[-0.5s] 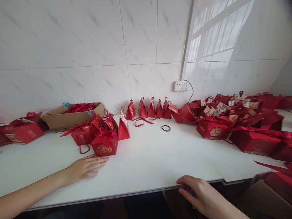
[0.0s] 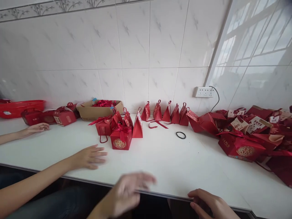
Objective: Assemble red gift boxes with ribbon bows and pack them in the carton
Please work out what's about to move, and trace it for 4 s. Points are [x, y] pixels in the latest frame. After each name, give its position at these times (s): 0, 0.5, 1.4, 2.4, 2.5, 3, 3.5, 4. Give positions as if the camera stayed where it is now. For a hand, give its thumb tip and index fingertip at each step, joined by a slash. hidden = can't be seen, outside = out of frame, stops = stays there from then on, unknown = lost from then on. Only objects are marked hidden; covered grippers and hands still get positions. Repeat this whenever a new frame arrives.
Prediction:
red gift box with gold emblem and bow: [121, 137] [143, 139] [163, 133] [163, 132] [163, 131] [166, 130] [162, 130] [162, 132]
left hand: [116, 155]/[118, 152] [145, 146]/[134, 128] [159, 131]/[154, 133] [158, 131]/[154, 136] [158, 131]/[154, 135] [163, 139]/[162, 140] [152, 128]/[151, 126] [160, 135]/[157, 134]

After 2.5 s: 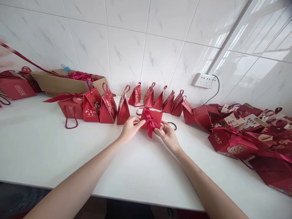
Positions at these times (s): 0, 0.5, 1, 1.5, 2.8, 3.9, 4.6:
left hand: [145, 121]/[140, 125] [150, 130]/[149, 132] [139, 116]/[137, 114] [147, 126]/[143, 125] [147, 128]/[146, 130] [139, 118]/[136, 122] [150, 125]/[149, 113]
right hand: [155, 127]/[160, 133] [162, 122]/[165, 129] [157, 127]/[161, 130] [158, 125]/[162, 130] [163, 122]/[165, 128] [158, 127]/[162, 121] [154, 138]/[161, 113]

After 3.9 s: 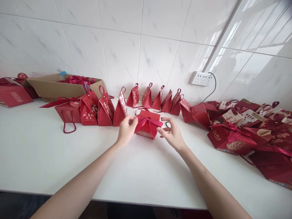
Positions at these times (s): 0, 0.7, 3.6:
left hand: [137, 119]/[135, 124] [148, 126]/[147, 114] unknown
right hand: [157, 127]/[161, 120] [153, 138]/[159, 113] [119, 120]/[125, 112]

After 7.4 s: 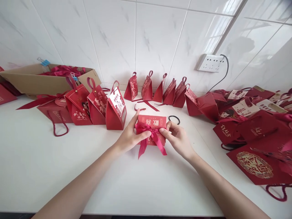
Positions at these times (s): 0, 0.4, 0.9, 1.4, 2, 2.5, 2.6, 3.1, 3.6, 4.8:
red gift box with gold-lettered lid and bow: [151, 130] [152, 128] [153, 129] [153, 130] [154, 131] [154, 131] [154, 132] [156, 129] [156, 131] [161, 122]
left hand: [151, 130]/[142, 109] [141, 130]/[143, 121] [143, 129]/[140, 132] [147, 126]/[134, 131] [150, 127]/[135, 133] [152, 129]/[136, 135] [152, 129]/[136, 136] [148, 126]/[137, 132] [155, 143]/[159, 145] [134, 117]/[134, 119]
right hand: [160, 127]/[168, 134] [162, 126]/[169, 135] [162, 126]/[170, 134] [164, 126]/[171, 135] [165, 127]/[173, 135] [164, 130]/[173, 137] [165, 129]/[173, 136] [166, 126]/[175, 134] [164, 127]/[173, 135] [173, 121]/[164, 117]

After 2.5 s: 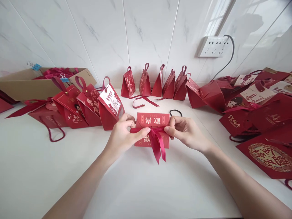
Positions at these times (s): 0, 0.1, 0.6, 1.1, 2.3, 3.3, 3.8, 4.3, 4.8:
red gift box with gold-lettered lid and bow: [152, 130] [153, 130] [154, 127] [154, 129] [160, 119] [157, 125] [156, 127] [160, 127] hidden
left hand: [150, 127]/[133, 135] [150, 127]/[133, 136] [145, 124]/[134, 132] [153, 142]/[159, 145] [130, 116]/[131, 117] [124, 112]/[128, 113] [128, 118]/[134, 115] [124, 111]/[123, 112] [134, 121]/[132, 112]
right hand: [163, 127]/[175, 134] [164, 126]/[174, 133] [165, 122]/[176, 131] [163, 123]/[175, 132] [173, 116]/[164, 112] [169, 116]/[154, 121] [167, 116]/[152, 123] [172, 114]/[154, 125] unknown

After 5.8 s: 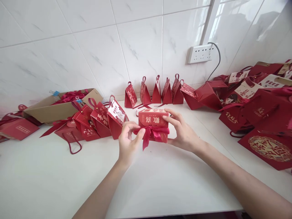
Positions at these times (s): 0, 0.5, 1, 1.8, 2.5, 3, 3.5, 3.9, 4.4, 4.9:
red gift box with gold-lettered lid and bow: [153, 125] [157, 122] [64, 159] [53, 156] stops
red gift box with plain lid and bow: [261, 109] [261, 109] [261, 109] [261, 109] [231, 103] [147, 127] [148, 131] [149, 129] [150, 128] [149, 127]
left hand: [143, 128]/[139, 128] [155, 153]/[158, 156] [153, 146]/[154, 147] [149, 138]/[148, 143] [152, 137]/[151, 139] [141, 127]/[137, 118] [144, 129]/[137, 122] [141, 127]/[138, 131] [140, 127]/[138, 130] [139, 127]/[136, 130]
right hand: [160, 137]/[162, 116] [161, 135]/[169, 110] [71, 175]/[81, 133] [155, 130]/[150, 126] [212, 120]/[268, 82] [152, 143]/[160, 120] [157, 132]/[162, 136] [159, 127]/[165, 133] stops

